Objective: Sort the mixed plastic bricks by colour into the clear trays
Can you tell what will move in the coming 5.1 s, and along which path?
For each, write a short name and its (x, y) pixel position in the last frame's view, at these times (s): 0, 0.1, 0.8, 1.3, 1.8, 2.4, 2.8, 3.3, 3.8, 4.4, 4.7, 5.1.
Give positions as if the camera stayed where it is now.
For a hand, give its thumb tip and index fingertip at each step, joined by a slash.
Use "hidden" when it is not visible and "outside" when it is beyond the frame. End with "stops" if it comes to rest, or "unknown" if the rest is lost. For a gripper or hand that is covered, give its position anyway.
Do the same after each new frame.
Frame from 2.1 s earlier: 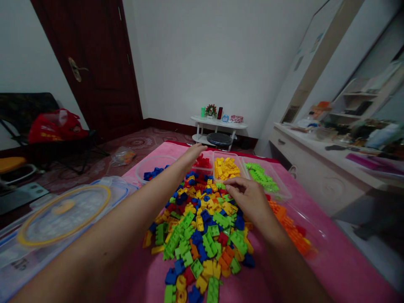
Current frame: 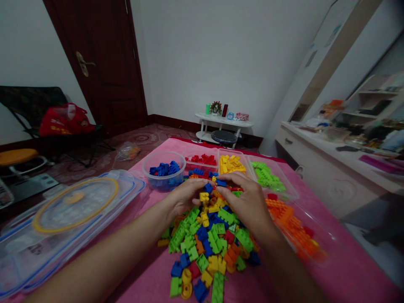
small blue brick: (221, 183) (220, 183) (211, 191) (181, 152) hidden hidden hidden hidden hidden hidden hidden hidden
small blue brick: (208, 188) (211, 190) (206, 197) hidden hidden hidden hidden hidden hidden hidden hidden hidden
small yellow bricks: hidden hidden hidden hidden hidden (217, 194) (216, 186) (220, 183) (236, 168) hidden hidden hidden
bunch of green bricks: hidden hidden hidden hidden hidden hidden hidden hidden hidden (229, 205) (225, 206) (219, 191)
left hand: (213, 182)/(215, 186) (215, 183)/(216, 188) (213, 181)/(218, 183) (188, 155)/(187, 147) (207, 206)/(213, 201) (201, 204)/(207, 204) (215, 185)/(214, 186) (211, 181)/(209, 181) unknown
right hand: (220, 187)/(218, 180) (219, 187)/(216, 180) (213, 193)/(210, 184) (223, 192)/(217, 190) (226, 207)/(216, 197) (226, 196)/(219, 192) (217, 194)/(214, 188) (219, 189)/(218, 184) (232, 165)/(237, 153) (239, 196)/(231, 189) (236, 189)/(231, 182) (221, 195)/(215, 184)

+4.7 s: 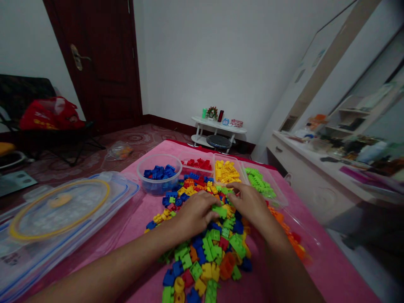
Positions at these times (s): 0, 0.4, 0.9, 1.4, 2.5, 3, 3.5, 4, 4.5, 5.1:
bunch of green bricks: (220, 211) (215, 197) (249, 178) hidden hidden hidden hidden hidden hidden hidden
small green brick: hidden hidden hidden hidden (196, 204) (196, 204) (192, 201) (207, 199) (266, 185) hidden
left hand: (219, 216)/(222, 210) (215, 188)/(213, 190) (216, 194)/(214, 192) (225, 241)/(232, 227) (186, 194)/(193, 192) (189, 196)/(196, 195) (195, 208)/(199, 201) (217, 203)/(212, 183) (225, 236)/(229, 217) (220, 236)/(224, 226)
right hand: (231, 195)/(226, 187) (217, 201)/(212, 190) (247, 183)/(248, 175) (242, 207)/(236, 202) (222, 206)/(216, 196) (215, 205)/(212, 199) (214, 204)/(211, 197) (203, 212)/(197, 199) (255, 184)/(263, 171) (239, 191)/(236, 185)

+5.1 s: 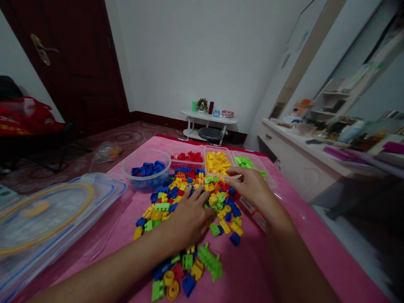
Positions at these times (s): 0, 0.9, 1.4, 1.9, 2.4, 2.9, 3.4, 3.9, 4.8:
small blue bricks: hidden hidden hidden (193, 182) (166, 168) hidden hidden hidden hidden
small green brick: hidden hidden hidden hidden hidden hidden (214, 200) (239, 178) hidden
left hand: (212, 224)/(216, 214) (193, 191)/(193, 191) (187, 207)/(186, 202) (196, 190)/(199, 183) (175, 159)/(178, 158) (172, 196)/(179, 194) (184, 195)/(189, 192) (197, 191)/(202, 187) (185, 189)/(197, 188)
right hand: (228, 179)/(225, 173) (210, 197)/(203, 189) (212, 197)/(210, 199) (208, 185)/(204, 180) (206, 181)/(202, 179) (202, 204)/(192, 205) (216, 208)/(210, 195) (237, 182)/(237, 177) (231, 204)/(225, 199)

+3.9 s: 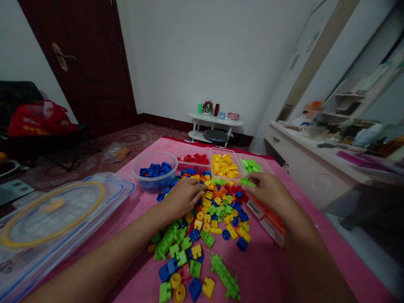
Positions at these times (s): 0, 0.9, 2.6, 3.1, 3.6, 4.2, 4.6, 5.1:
long green brick: (225, 276) (225, 276) hidden (223, 223) (255, 171) hidden hidden hidden
small blue brick: hidden hidden hidden (226, 206) (273, 155) hidden hidden hidden
left hand: (203, 194)/(208, 190) (192, 192)/(203, 190) (197, 180)/(200, 178) (203, 188)/(207, 187) unknown
right hand: (245, 186)/(245, 181) (238, 208)/(232, 203) unknown

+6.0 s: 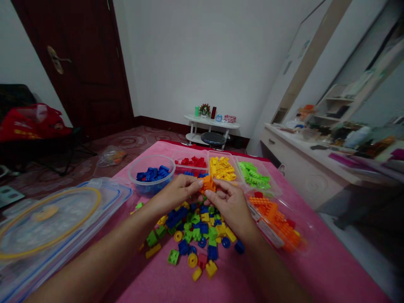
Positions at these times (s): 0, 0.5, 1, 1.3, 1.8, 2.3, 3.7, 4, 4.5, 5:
long orange brick: (208, 184) (265, 199) hidden hidden hidden hidden hidden hidden hidden hidden
left hand: (206, 182)/(203, 198) (203, 189)/(204, 189) (209, 212)/(213, 202) (197, 204)/(203, 203) (197, 203)/(203, 203) (199, 201)/(209, 198) (213, 195)/(215, 195) (214, 196)/(217, 197) (214, 198)/(218, 199) (209, 185)/(218, 195)
right hand: (205, 192)/(203, 185) (269, 193)/(269, 185) (216, 199)/(210, 191) (214, 208)/(212, 202) (266, 195)/(259, 191) (263, 193)/(262, 196) (293, 214)/(289, 218) (297, 220)/(286, 219) (291, 220)/(281, 220) (242, 203)/(241, 199)

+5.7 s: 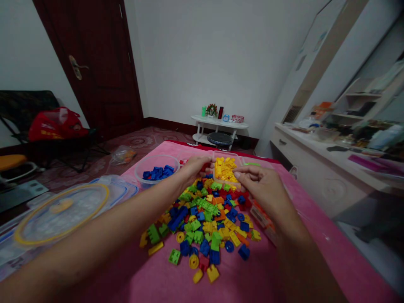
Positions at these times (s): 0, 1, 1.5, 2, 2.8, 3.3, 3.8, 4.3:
small red bricks: hidden hidden (222, 194) (202, 186) hidden hidden hidden hidden
long blue brick: (179, 219) (179, 219) (179, 219) (179, 219) (212, 211) (214, 209) (224, 197) (222, 190)
right hand: (235, 175)/(233, 173) (234, 192)/(227, 187) (228, 201)/(227, 199) (209, 185)/(205, 186) (212, 217)/(210, 208) (215, 214)/(212, 205) (222, 202)/(222, 198) (220, 193)/(219, 186)

